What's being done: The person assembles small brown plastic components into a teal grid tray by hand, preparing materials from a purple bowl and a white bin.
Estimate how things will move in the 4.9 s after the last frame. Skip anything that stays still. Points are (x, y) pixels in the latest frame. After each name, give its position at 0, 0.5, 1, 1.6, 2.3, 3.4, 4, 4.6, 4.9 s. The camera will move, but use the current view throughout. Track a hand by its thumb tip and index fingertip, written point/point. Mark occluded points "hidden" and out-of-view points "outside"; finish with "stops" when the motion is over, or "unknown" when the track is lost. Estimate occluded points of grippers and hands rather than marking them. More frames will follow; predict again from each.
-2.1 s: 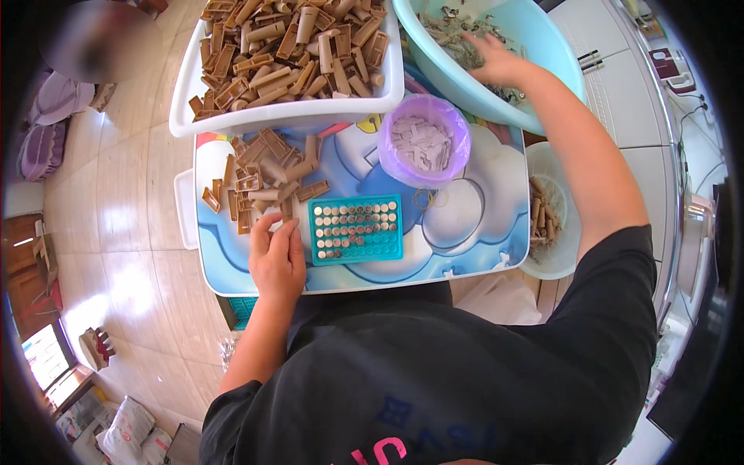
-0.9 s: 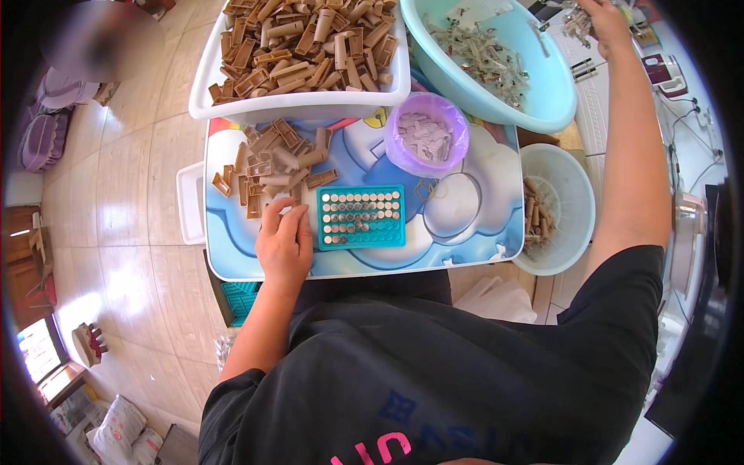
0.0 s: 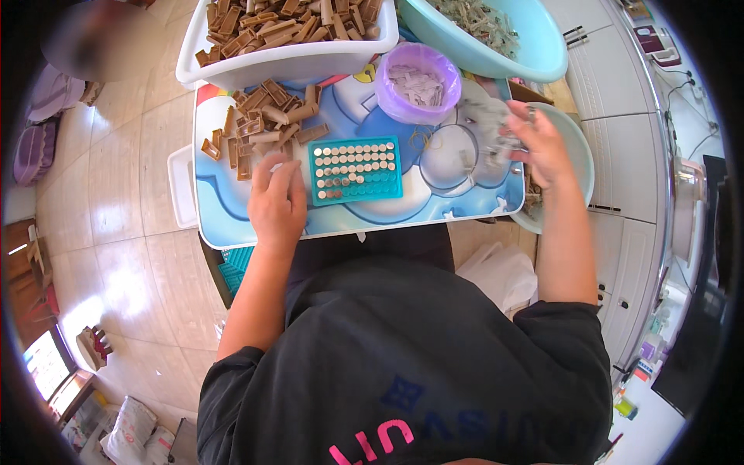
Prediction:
bunch of silver wire light strings: (488, 126) (468, 146) stops
single silver wire light string: hidden hidden hidden (504, 105) (450, 190) (367, 246) (373, 259) (381, 242) (374, 252)
brown plastic casing base: hidden hidden (285, 154) (285, 154) (285, 154) (285, 154) (285, 154) (290, 162) (336, 204)
left hand: (296, 173)/(298, 164) (292, 175)/(293, 164) (290, 177)/(291, 163) (316, 185)/(320, 170) (399, 191)/(417, 175) (371, 232)/(372, 229) (354, 223)/(339, 203) (291, 162)/(276, 163) (336, 211)/(333, 189)
right hand: (509, 117)/(508, 107) (515, 122)/(514, 116) (508, 111)/(510, 103) (519, 109)/(523, 104) (452, 200)/(465, 191) (372, 222)/(366, 214) (376, 207)/(379, 204) (373, 219)/(375, 217) (355, 207)/(354, 207)

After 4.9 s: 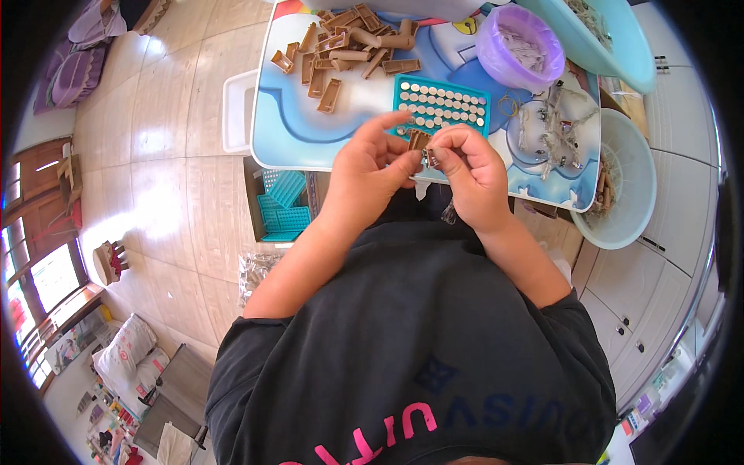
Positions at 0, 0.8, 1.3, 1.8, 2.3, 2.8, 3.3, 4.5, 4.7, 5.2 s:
single silver wire light string: (446, 205) (443, 205) (435, 197) (430, 202) (425, 207) (413, 192) (413, 203) (397, 194) stops
brown plastic casing base: (417, 143) (425, 165) (424, 167) (410, 153) (409, 153) (413, 159) (418, 176) (400, 150) stops
silver button battery: hidden hidden hidden hidden hidden hidden hidden (417, 133) (411, 137) (401, 139)
left hand: (416, 151)/(415, 128) (411, 146)/(424, 136) (415, 152)/(422, 138) (400, 139)/(403, 126) (398, 139)/(402, 123) (402, 146)/(406, 131) (412, 163)/(418, 148) (392, 137)/(399, 127) stops
right hand: (437, 151)/(437, 151) (441, 148)/(445, 145) (437, 152)/(441, 148) (422, 182)/(434, 166) (417, 187)/(425, 170) (420, 182)/(424, 164) (435, 156)/(439, 151) (430, 140)/(427, 129) (419, 139)/(426, 131) (411, 145)/(415, 138)

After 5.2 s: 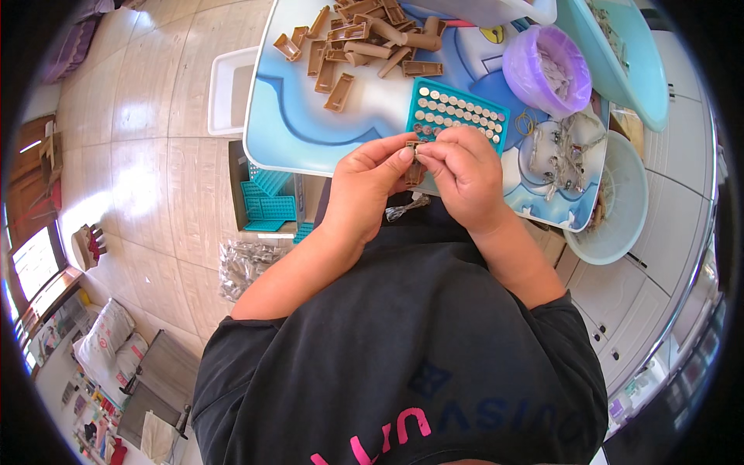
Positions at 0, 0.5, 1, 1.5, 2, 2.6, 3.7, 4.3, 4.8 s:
single silver wire light string: (406, 207) (404, 206) (405, 208) (405, 207) (399, 210) (389, 203) (432, 223) stops
brown plastic casing base: (414, 164) (411, 159) (413, 160) (413, 162) (402, 163) (376, 163) (443, 178) (444, 183) (451, 184)
brown plastic casing cover: (338, 92) (338, 92) (338, 92) (338, 92) (338, 92) hidden (518, 188) (457, 189) (457, 187)
silver button battery: hidden (435, 133) (429, 140) (417, 150) (406, 152) (378, 152) (449, 168) hidden hidden
left hand: (406, 148)/(415, 137) (403, 143)/(412, 135) (406, 145)/(414, 134) (408, 147)/(416, 136) (398, 142)/(408, 137) (366, 144)/(377, 138) (445, 153)/(456, 143) (433, 140)/(459, 150) (446, 153)/(460, 147)
right hand: (424, 157)/(431, 151) (445, 143)/(444, 129) (438, 144)/(448, 139) (426, 150)/(438, 144) (420, 151)/(423, 138) (349, 103)/(347, 86) (506, 209)/(521, 170) (443, 219)/(472, 166) (442, 217)/(472, 165)

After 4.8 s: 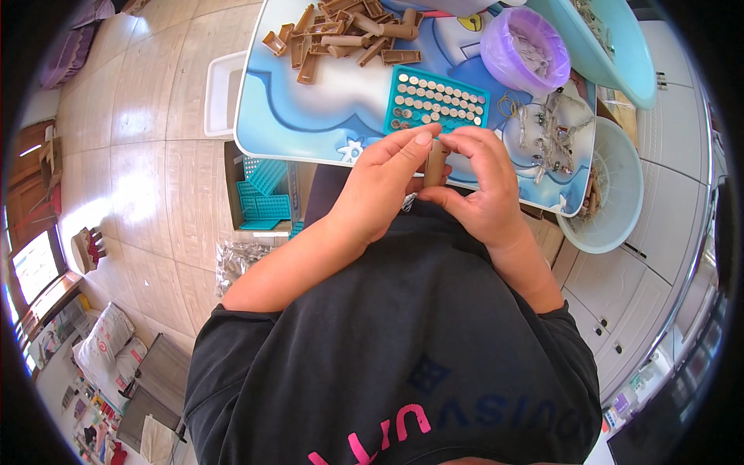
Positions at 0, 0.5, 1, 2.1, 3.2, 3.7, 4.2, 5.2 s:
brown plastic casing base: (431, 163) (437, 168) (456, 158) (432, 159) (429, 164) (434, 165) (433, 166) (636, 203)
brown plastic casing cover: (436, 163) (439, 166) (458, 156) (433, 158) (431, 162) (436, 163) (435, 165) (638, 202)
small clear plastic pull tab: hidden hidden hidden (540, 41) (447, 153) (450, 153) (445, 153) hidden
left hand: (423, 130)/(440, 129) (445, 179)/(441, 121) (438, 167)/(437, 152) (427, 134)/(446, 134) (426, 138)/(440, 140) (434, 138)/(448, 146) (431, 139)/(449, 147) (343, 56)/(339, 41)
right hand: (425, 196)/(451, 141) (448, 176)/(452, 138) (480, 159)/(469, 139) (549, 43)/(548, 39) (455, 167)/(461, 158) (458, 162)/(464, 154) (452, 160)/(461, 153) (640, 215)/(633, 207)

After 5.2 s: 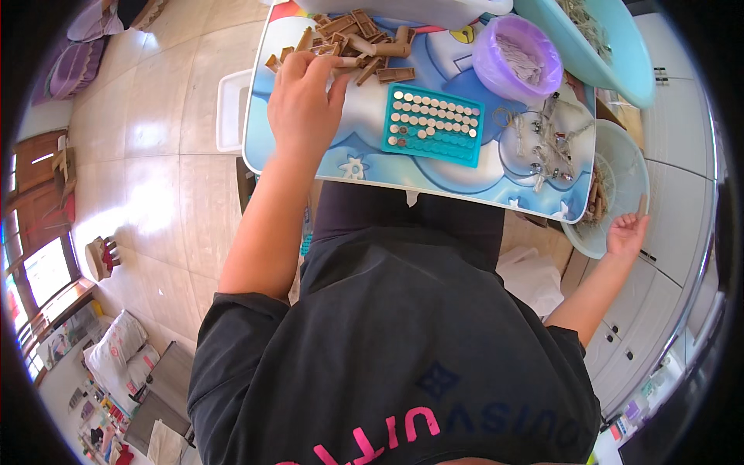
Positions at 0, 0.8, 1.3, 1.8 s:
brown plastic casing half: hidden hidden (347, 101) (398, 214)
left hand: (343, 77)/(338, 62) (353, 88)/(335, 78) (352, 106)/(354, 85) (408, 217)/(420, 193)
right hand: (646, 218)/(638, 211) (612, 173)/(612, 165) (548, 168)/(557, 163) (546, 134)/(554, 137)

